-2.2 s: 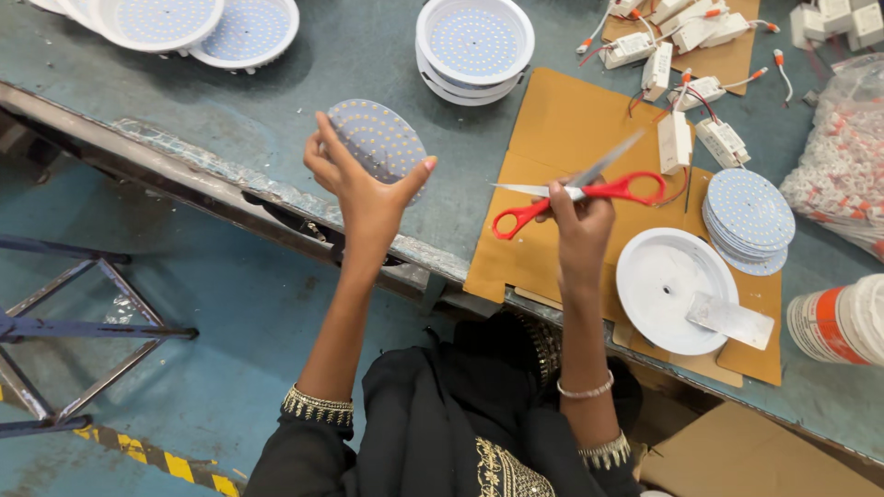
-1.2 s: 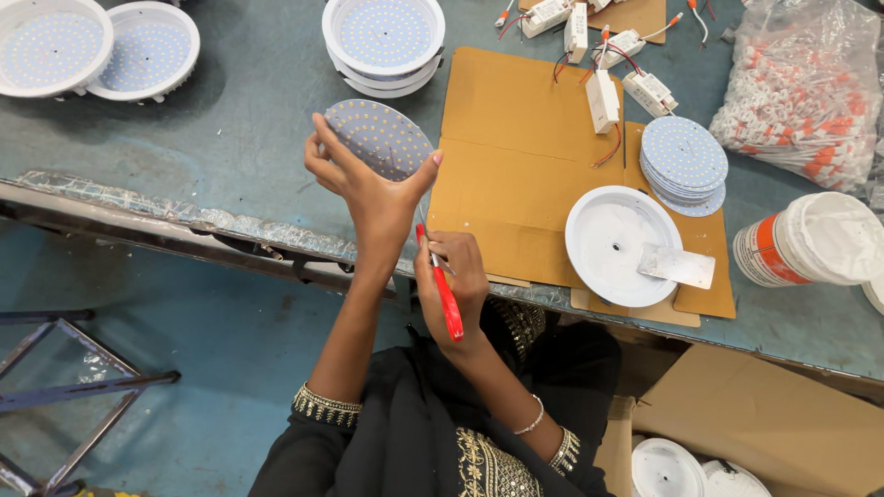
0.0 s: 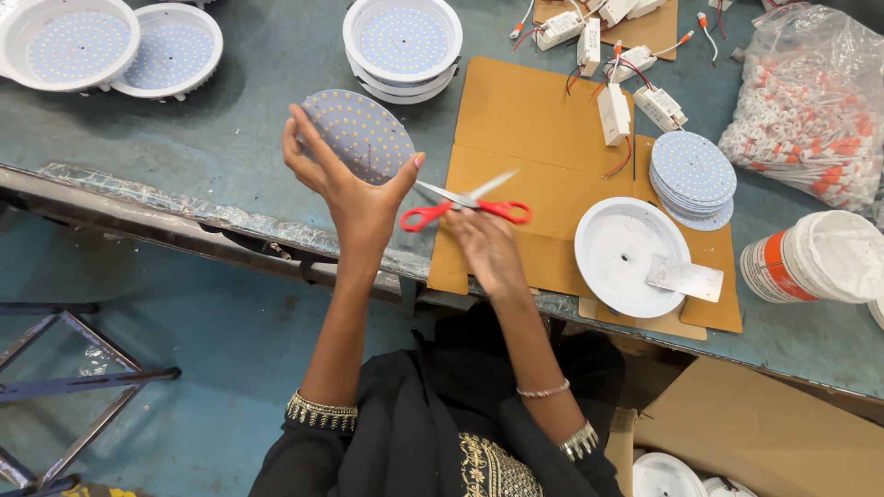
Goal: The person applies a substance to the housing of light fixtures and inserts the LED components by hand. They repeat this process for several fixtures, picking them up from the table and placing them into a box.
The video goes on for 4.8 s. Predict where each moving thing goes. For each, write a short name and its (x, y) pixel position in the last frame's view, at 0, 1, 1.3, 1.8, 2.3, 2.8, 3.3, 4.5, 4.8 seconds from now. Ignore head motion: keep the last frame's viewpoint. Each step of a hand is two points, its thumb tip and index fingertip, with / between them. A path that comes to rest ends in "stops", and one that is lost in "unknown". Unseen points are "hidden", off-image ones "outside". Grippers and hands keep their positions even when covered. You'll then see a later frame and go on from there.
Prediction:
red-handled scissors: (466, 203) (396, 198) stops
round LED board: (356, 138) (627, 256) (626, 272) (629, 272) (622, 263) (393, 153) (303, 110) (353, 138) (353, 138)
white round light housing: (630, 257) (630, 257) (630, 257) (639, 272) (627, 261) (393, 146) (298, 106) (354, 137) (354, 137)
flat metal scraper: (685, 279) (689, 291) (729, 312) (731, 290) (740, 286) (751, 281) (745, 279) (578, 256) (520, 233)
left hand: (421, 161)/(289, 110) (612, 317)/(650, 214) (615, 314)/(639, 244) (604, 255)/(581, 207) (569, 255)/(570, 236) (357, 179)/(357, 171) (281, 138)/(266, 125) (561, 284)/(562, 284) (496, 245)/(499, 251)
right hand: (469, 208)/(462, 206) (700, 299)/(693, 311) (747, 328)/(741, 338) (743, 312)/(728, 320) (748, 313)/(732, 317) (766, 306)/(750, 312) (763, 302)/(751, 310) (560, 285)/(560, 276) (570, 329)/(571, 319)

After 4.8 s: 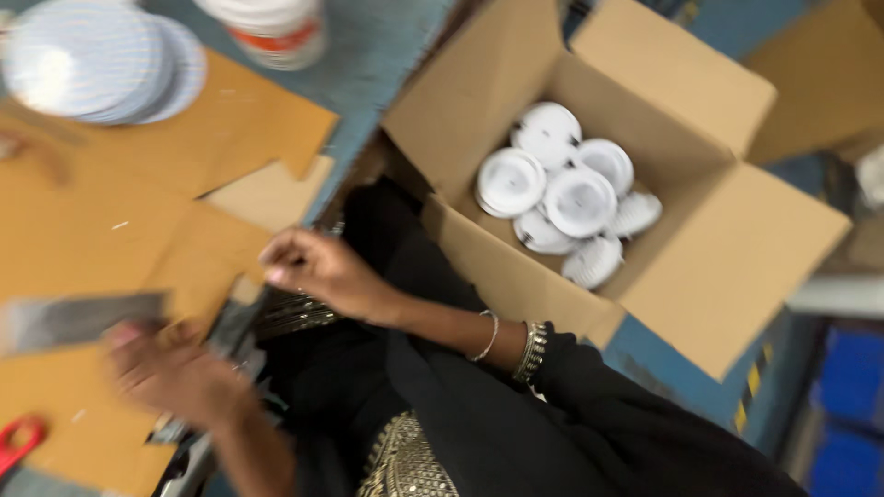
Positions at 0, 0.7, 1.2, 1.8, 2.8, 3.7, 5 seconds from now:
flat metal scraper: (83, 322) (115, 333) (131, 339) (84, 319) (98, 235) outside outside
white round light housing: (510, 181) (510, 181) (518, 153) (455, 130) (143, 225) (180, 219) (182, 217)
left hand: (125, 333)/(141, 326) (202, 354)/(189, 335) (205, 371)/(222, 361) (96, 345)/(128, 344) (103, 269)/(141, 254) (92, 185)/(104, 225) (104, 183)/(108, 225)
right hand: (280, 270)/(273, 258) (518, 182)/(523, 177) (528, 149)/(528, 153) (516, 156)/(508, 141) (153, 252)/(150, 247) outside outside

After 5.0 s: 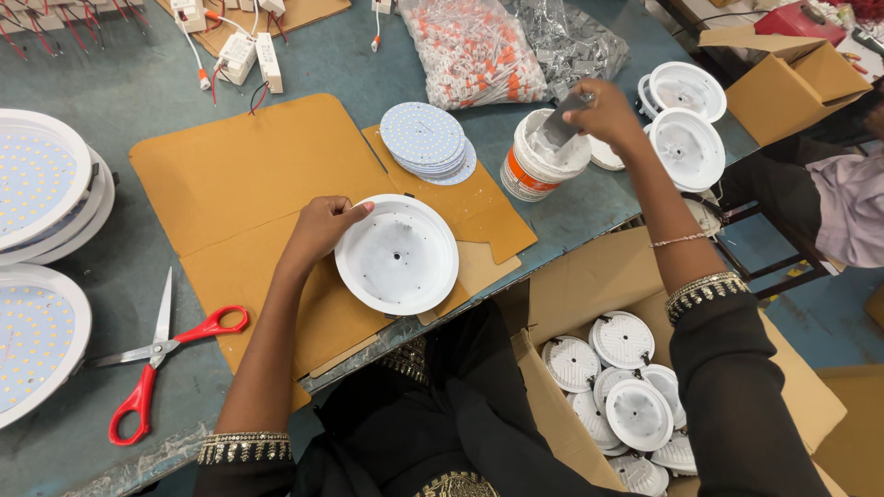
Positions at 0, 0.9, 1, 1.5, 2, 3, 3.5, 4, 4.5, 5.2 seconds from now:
flat metal scraper: (565, 119) (582, 128) (562, 141) (564, 133) (599, 116) (418, 230) (428, 264) (448, 220) (416, 204) (403, 274)
white round light housing: (396, 254) (396, 256) (396, 256) (398, 254) (401, 253) (411, 245) stops
left hand: (371, 208)/(347, 231) (368, 207)/(346, 233) (368, 207)/(345, 234) (371, 206)/(347, 232) (369, 205)/(354, 231) (371, 194)/(368, 222) (369, 194)/(372, 220) (384, 192)/(371, 225) (382, 194)/(370, 227) (377, 192)/(359, 224)
right hand: (564, 115)/(567, 99) (590, 122)/(583, 113) (569, 140)/(563, 127) (569, 129)/(561, 119) (612, 117)/(603, 105) (435, 264)/(416, 232) (447, 281)/(432, 265) (447, 214)/(456, 228) (410, 214)/(415, 208) (419, 288)/(385, 272)

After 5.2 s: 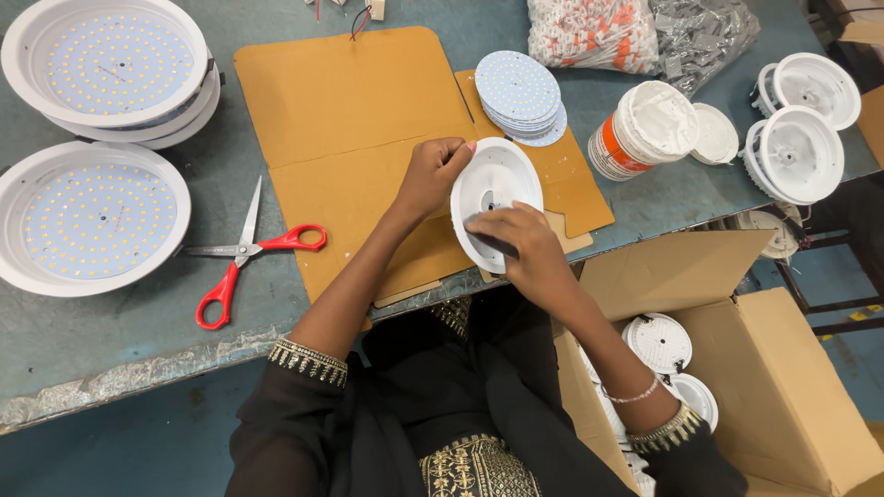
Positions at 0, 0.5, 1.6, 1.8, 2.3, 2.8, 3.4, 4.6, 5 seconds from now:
flat metal scraper: (486, 231) (518, 177) (525, 216) (512, 223) (517, 216) (492, 230) (517, 241) (515, 221) (519, 167)
left hand: (472, 143)/(446, 172) (472, 147)/(452, 179) (475, 151)/(450, 181) (477, 150)/(451, 181) (478, 150)/(453, 180) (476, 153)/(453, 181) (472, 149)/(449, 178) (471, 150)/(452, 179) (477, 151)/(462, 181)
right hand: (498, 248)/(471, 224) (513, 184)/(514, 173) (544, 222)/(533, 205) (532, 230)/(523, 212) (542, 226)/(525, 206) (492, 243)/(498, 237) (517, 245)/(496, 228) (517, 235)/(510, 208) (510, 172)/(519, 186)

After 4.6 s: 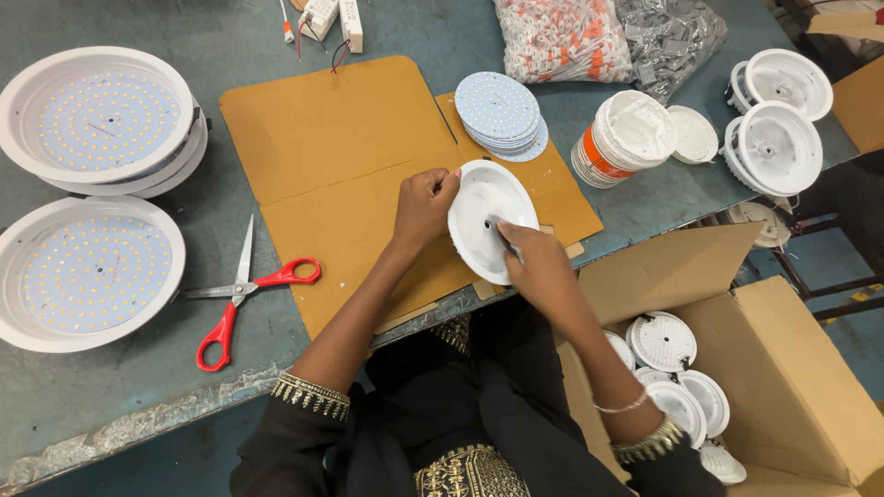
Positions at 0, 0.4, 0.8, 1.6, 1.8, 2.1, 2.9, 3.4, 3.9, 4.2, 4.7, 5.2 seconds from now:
flat metal scraper: (506, 237) (505, 184) (497, 209) (500, 273) (509, 237) (492, 263) (548, 239) (539, 180) (642, 124) (631, 125) (632, 118) (643, 115)
white round light housing: (492, 222) (491, 227) (488, 227) (487, 227) (487, 227) (490, 228) (474, 207) (467, 217) (461, 222) (455, 215) (451, 211) (450, 196)
left hand: (456, 172)/(440, 201) (461, 173)/(450, 202) (460, 175)/(448, 202) (450, 175)/(443, 203) (451, 177)/(443, 207) (453, 179)/(438, 209) (433, 159)/(425, 144) (443, 168)/(418, 188) (433, 179)/(412, 190) (425, 173)/(402, 185) (416, 168)/(393, 184) (407, 161)/(399, 159)
right hand: (509, 251)/(500, 225) (496, 190)/(506, 202) (490, 220)/(493, 209) (534, 281)/(501, 266) (522, 249)/(512, 228) (490, 272)/(490, 248) (552, 242)/(556, 225) (546, 182)/(545, 174) (643, 131)/(646, 114) (622, 144)/(624, 124) (623, 119)/(647, 97) (638, 117)/(664, 98)

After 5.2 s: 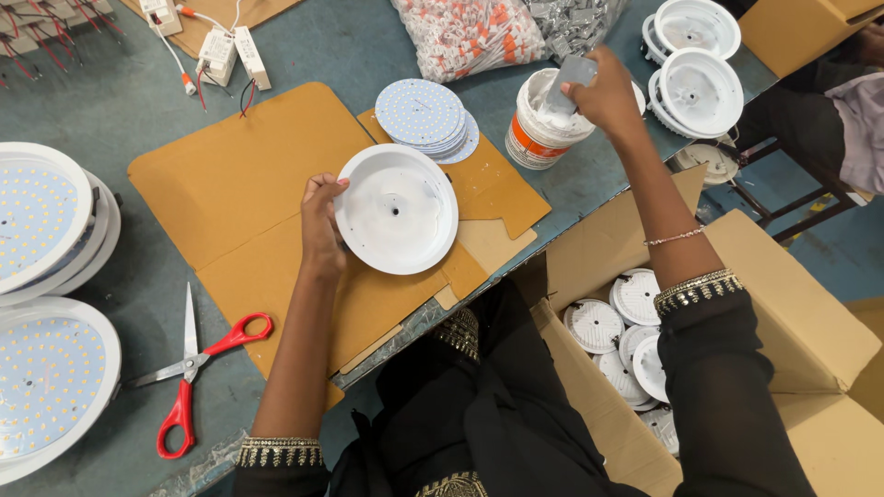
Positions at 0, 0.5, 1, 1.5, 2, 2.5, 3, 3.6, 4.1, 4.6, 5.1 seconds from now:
flat metal scraper: (569, 84) (566, 81) (573, 84) (494, 151) (428, 199) (460, 189) (460, 184) (409, 206) (449, 202) (442, 248) (420, 233)
white round light housing: (395, 208) (400, 221) (405, 219) (407, 203) (416, 200) (429, 208) stops
left hand: (342, 183)/(334, 183) (357, 195)/(371, 182) (367, 191)/(370, 169) (367, 186)/(370, 157) (380, 178)/(384, 149) (402, 185)/(407, 149) (397, 182)/(406, 148) (392, 183)/(401, 151) (387, 182)/(388, 150) stops
right hand: (564, 87)/(585, 63) (559, 85)/(576, 62) (575, 79)/(593, 65) (505, 157)/(495, 139) (433, 227)/(427, 197) (458, 186)/(464, 203) (455, 188)/(463, 197) (419, 219)/(404, 197) (477, 218)/(451, 197) (450, 258)/(441, 239) (440, 247)/(419, 230)

